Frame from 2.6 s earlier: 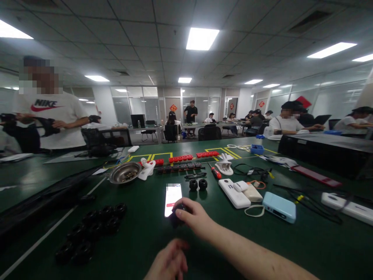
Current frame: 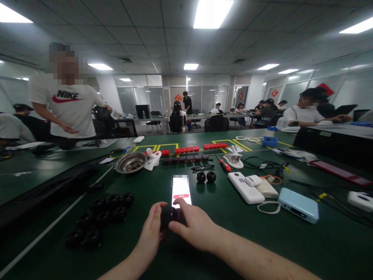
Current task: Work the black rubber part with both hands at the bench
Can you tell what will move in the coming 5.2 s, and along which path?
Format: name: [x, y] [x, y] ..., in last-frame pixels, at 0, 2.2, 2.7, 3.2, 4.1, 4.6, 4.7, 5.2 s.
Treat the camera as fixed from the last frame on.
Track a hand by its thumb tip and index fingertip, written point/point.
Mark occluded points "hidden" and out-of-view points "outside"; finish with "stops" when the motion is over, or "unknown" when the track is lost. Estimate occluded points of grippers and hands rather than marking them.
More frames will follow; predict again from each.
black rubber wheel part: [168, 217] [176, 224] [177, 224] [177, 224] [178, 227] [176, 224] [176, 224] [178, 230]
small white power bank: [254, 180] [252, 178] [258, 180] [245, 171] stops
left hand: [164, 207]/[169, 210] [173, 211]/[178, 219] [175, 212]/[179, 220] [176, 213]/[179, 220] [178, 214]/[180, 223] [177, 218]/[178, 221] [175, 216]/[176, 220] [176, 219]/[179, 222]
right hand: [170, 223]/[172, 213] [260, 178]/[261, 180] [259, 170]/[260, 170] [263, 167]/[263, 165] [241, 169]/[248, 171] [188, 223]/[193, 219] [177, 230]/[184, 226] [178, 240]/[175, 215]

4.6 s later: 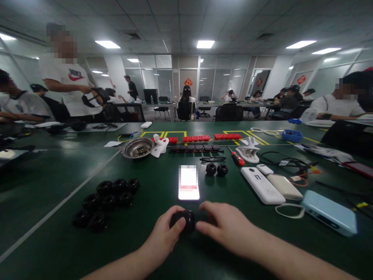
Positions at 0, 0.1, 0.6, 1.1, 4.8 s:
black rubber wheel part: [184, 222] [183, 222] [186, 228] [185, 217] [187, 212]
left hand: [186, 217]/[186, 216] [183, 214]/[183, 215] [185, 217]/[186, 218] [187, 226]/[189, 217] unknown
right hand: [198, 224]/[203, 217] [186, 230]/[193, 224] [186, 241]/[183, 211] [188, 225]/[186, 213] [192, 222]/[187, 208]

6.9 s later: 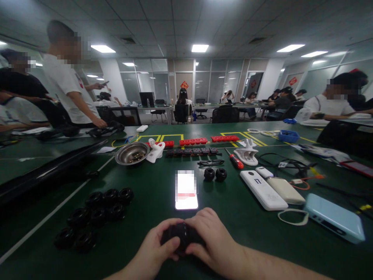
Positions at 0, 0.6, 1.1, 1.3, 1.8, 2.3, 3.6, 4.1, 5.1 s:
left hand: [181, 237]/[183, 224] [183, 241]/[183, 224] [183, 247]/[184, 228] [183, 247]/[183, 222] [181, 245]/[184, 222] [179, 242]/[183, 225] [182, 243]/[181, 219] [183, 245]/[182, 221] [183, 241]/[183, 221]
right hand: [185, 248]/[185, 232] [185, 258]/[185, 228] [183, 262]/[185, 231] [185, 250]/[187, 234] [186, 256]/[184, 232] [186, 258]/[183, 227] [185, 266]/[187, 227] [187, 251]/[186, 231] [188, 250]/[187, 225]

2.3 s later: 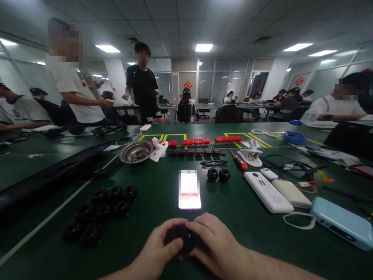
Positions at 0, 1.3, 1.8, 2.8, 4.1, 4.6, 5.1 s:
left hand: [183, 241]/[186, 224] [187, 242]/[185, 218] [187, 244]/[185, 220] [187, 240]/[186, 220] [185, 243]/[186, 219] [184, 242]/[184, 218] [186, 250]/[186, 224]
right hand: [190, 257]/[187, 226] [189, 265]/[190, 227] [191, 251]/[190, 230] stops

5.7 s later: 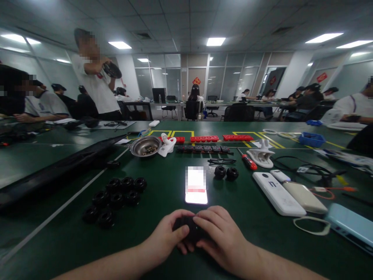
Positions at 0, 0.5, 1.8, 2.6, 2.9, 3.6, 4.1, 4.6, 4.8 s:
left hand: [191, 228]/[193, 218] [194, 235]/[192, 207] [193, 230]/[193, 218] [195, 232]/[194, 215] [192, 224]/[192, 215] [193, 229]/[192, 216] [194, 227]/[193, 214] [192, 227]/[192, 215] [193, 231]/[194, 215]
right hand: [200, 241]/[194, 224] [201, 234]/[199, 216] [200, 245]/[197, 221] [202, 228]/[201, 221] [202, 238]/[199, 214] [204, 227]/[199, 217] [206, 229]/[200, 214] [203, 235]/[199, 211] [202, 229]/[201, 222]

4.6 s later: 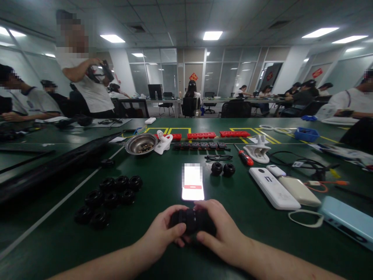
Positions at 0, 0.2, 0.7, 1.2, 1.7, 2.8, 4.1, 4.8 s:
left hand: [187, 225]/[188, 212] [189, 229]/[190, 212] [188, 229]/[190, 214] [187, 226]/[188, 212] [188, 226]/[189, 211] [187, 227]/[190, 214] [190, 234]/[190, 212] [189, 231]/[189, 209]
right hand: [198, 233]/[195, 208] [198, 227]/[197, 219] [198, 230]/[196, 218] [200, 232]/[193, 216] [197, 236]/[194, 217] [198, 238]/[192, 217] [199, 230]/[196, 216] [199, 229]/[196, 215]

